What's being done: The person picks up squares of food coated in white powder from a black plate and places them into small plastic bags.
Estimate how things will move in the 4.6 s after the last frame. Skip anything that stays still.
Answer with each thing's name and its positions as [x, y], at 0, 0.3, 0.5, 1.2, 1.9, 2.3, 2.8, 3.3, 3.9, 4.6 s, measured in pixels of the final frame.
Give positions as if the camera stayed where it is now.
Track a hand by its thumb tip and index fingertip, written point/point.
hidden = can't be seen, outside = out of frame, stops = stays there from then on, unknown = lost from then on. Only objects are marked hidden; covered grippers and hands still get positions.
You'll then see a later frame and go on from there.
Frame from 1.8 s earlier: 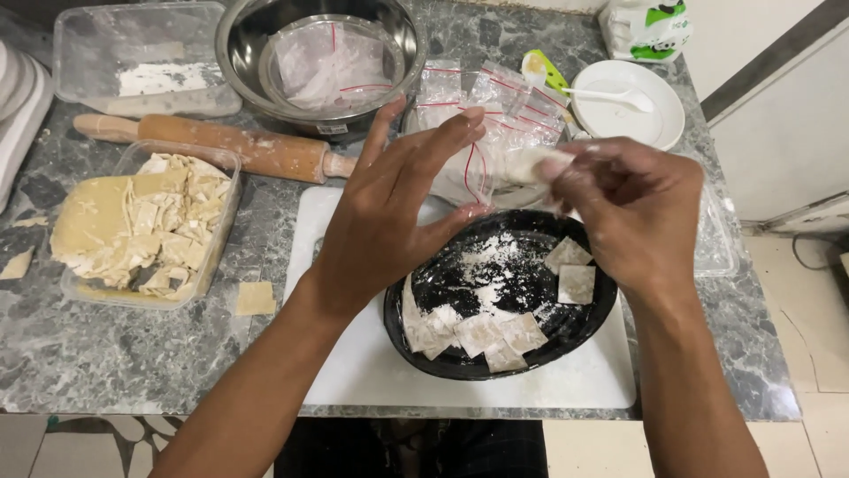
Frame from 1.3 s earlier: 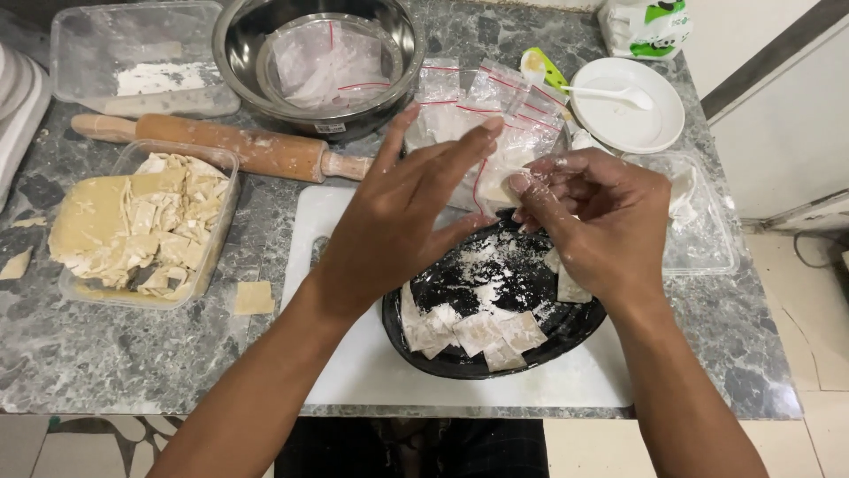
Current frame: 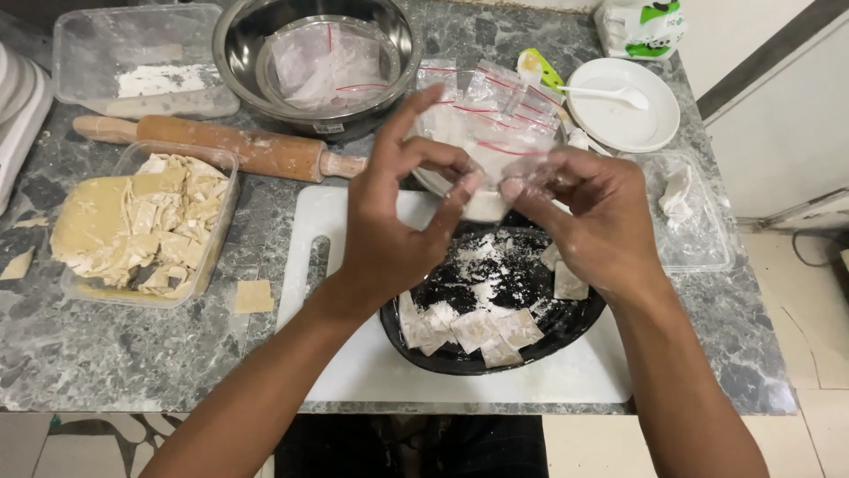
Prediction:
small clear zip bag with red seal: [494, 181] [599, 115] [536, 137] [517, 148] stops
powdered dough square: [486, 206] [586, 145] [530, 163] [515, 166] stops
small clear zip bag with red seal: hidden hidden hidden hidden [372, 39] [489, 101] [516, 172] [519, 178] [511, 175] [492, 179]
left hand: [473, 182]/[432, 96] [411, 132]/[350, 66] [368, 116]/[330, 62] [473, 203]/[464, 187] [461, 189]/[453, 174] [467, 181]/[428, 106] [495, 229]/[470, 124] [473, 205]/[471, 126] [476, 195]/[466, 128] [499, 209]/[503, 183]
right hand: [507, 192]/[507, 177] [625, 114]/[619, 117] [555, 135]/[552, 135] [386, 39]/[378, 24] [376, 3]/[380, 15] [539, 90]/[534, 64] [549, 164]/[556, 147] [567, 158]/[576, 145] [564, 152]/[605, 117] [497, 218]/[485, 190]

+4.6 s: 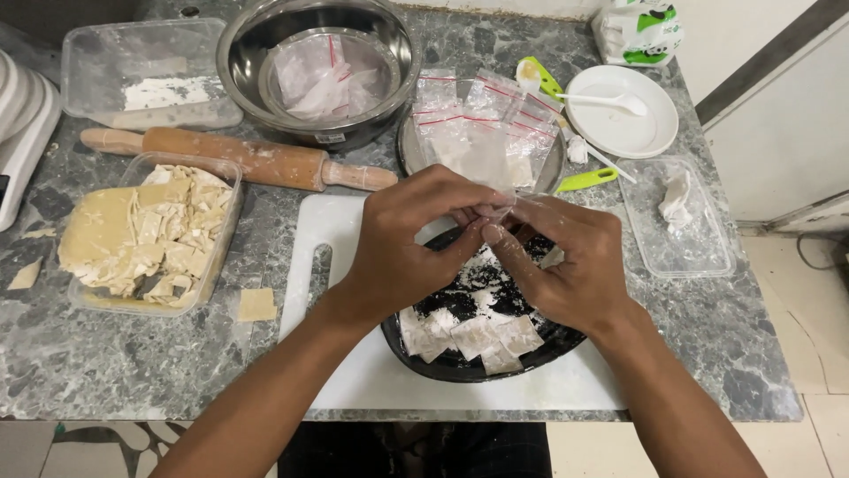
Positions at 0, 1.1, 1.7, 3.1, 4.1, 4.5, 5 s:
small clear zip bag with red seal: [491, 186] [494, 216] [473, 198] [495, 275] [492, 254] [506, 208] [494, 216]
left hand: [498, 216]/[502, 191] [481, 228]/[503, 181] [478, 224]/[472, 141] [511, 250]/[514, 248] [499, 222]/[489, 233] [516, 253]/[507, 164] [508, 243]/[519, 176]
right hand: [497, 224]/[484, 197] [525, 220]/[542, 215] [484, 254]/[475, 213] [480, 321]/[462, 278] [474, 307]/[466, 283] [484, 315]/[475, 201] [472, 297]/[486, 233]

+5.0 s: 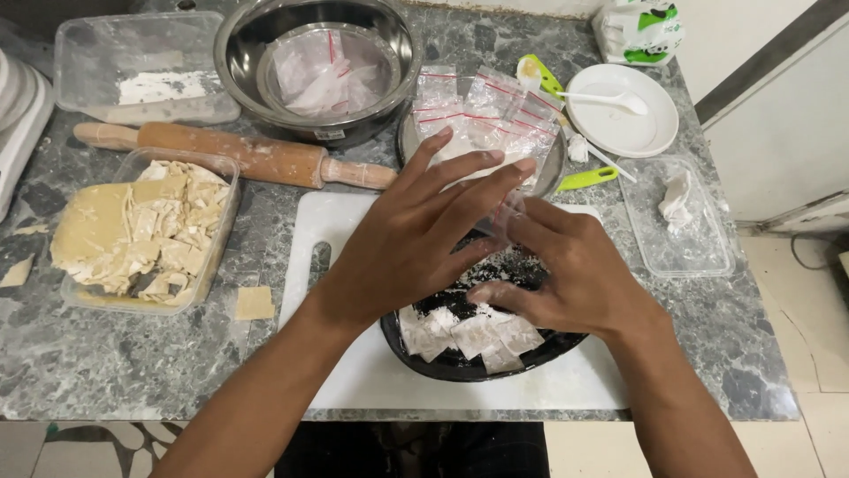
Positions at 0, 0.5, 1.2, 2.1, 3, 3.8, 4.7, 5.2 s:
small clear zip bag with red seal: [496, 215] [427, 151] [438, 160] [439, 167] [447, 174] [448, 184] stops
long tapered powdered dough piece: [409, 327] [409, 327] [412, 319] [454, 278] [478, 278] [490, 264] [488, 265] [490, 281]
left hand: [510, 243]/[523, 175] [466, 168]/[399, 94] [471, 173]/[421, 100] [477, 182]/[420, 101] [479, 187]/[434, 108] [483, 191]/[439, 114] stops
right hand: [473, 297]/[487, 232] [472, 266]/[462, 255] [449, 319]/[445, 299] [484, 276]/[478, 273] [480, 273]/[479, 264] [484, 278]/[521, 276] [475, 273]/[530, 270] [476, 275]/[470, 265]

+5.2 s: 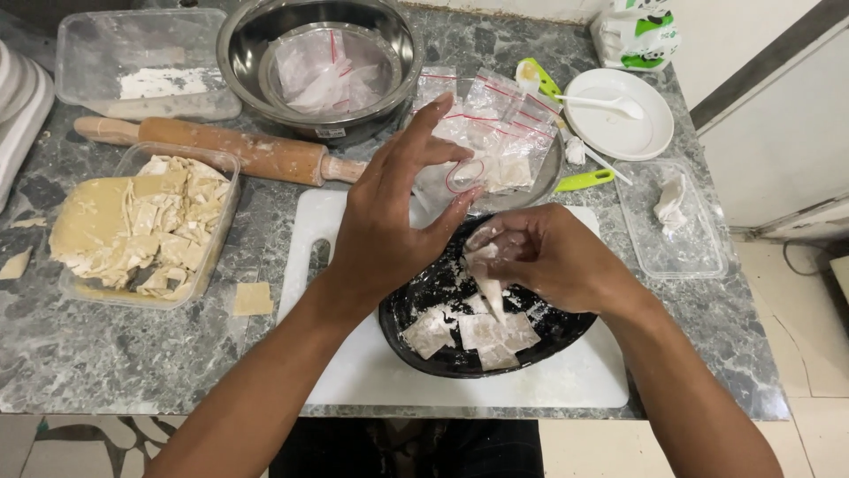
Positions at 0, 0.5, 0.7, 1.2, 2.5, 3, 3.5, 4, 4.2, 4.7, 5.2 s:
long tapered powdered dough piece: [487, 275] [491, 260] [487, 248] [481, 245] [483, 251] [494, 248] [492, 246] [490, 248] [491, 261] [500, 252] [502, 251]
right hand: [472, 272]/[466, 262] [485, 239]/[481, 253] [488, 271]/[469, 223] [488, 275]/[469, 226] [486, 262]/[485, 266] [501, 275]/[482, 240] [498, 270]/[480, 245] [495, 268]/[482, 259] [487, 254]/[501, 282] [483, 271]/[486, 275] [484, 269]/[487, 273]

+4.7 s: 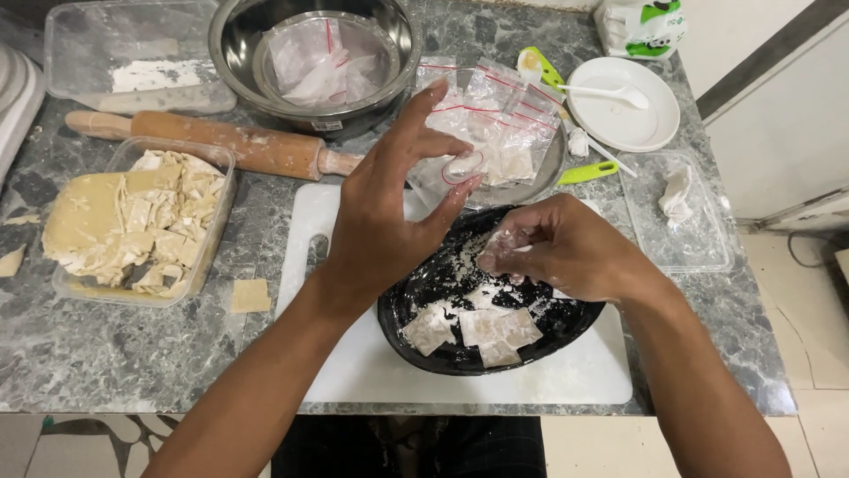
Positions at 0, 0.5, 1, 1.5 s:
right hand: [485, 266]/[487, 270] [486, 264]/[489, 268] [496, 274]/[488, 256] [500, 236]/[489, 240]

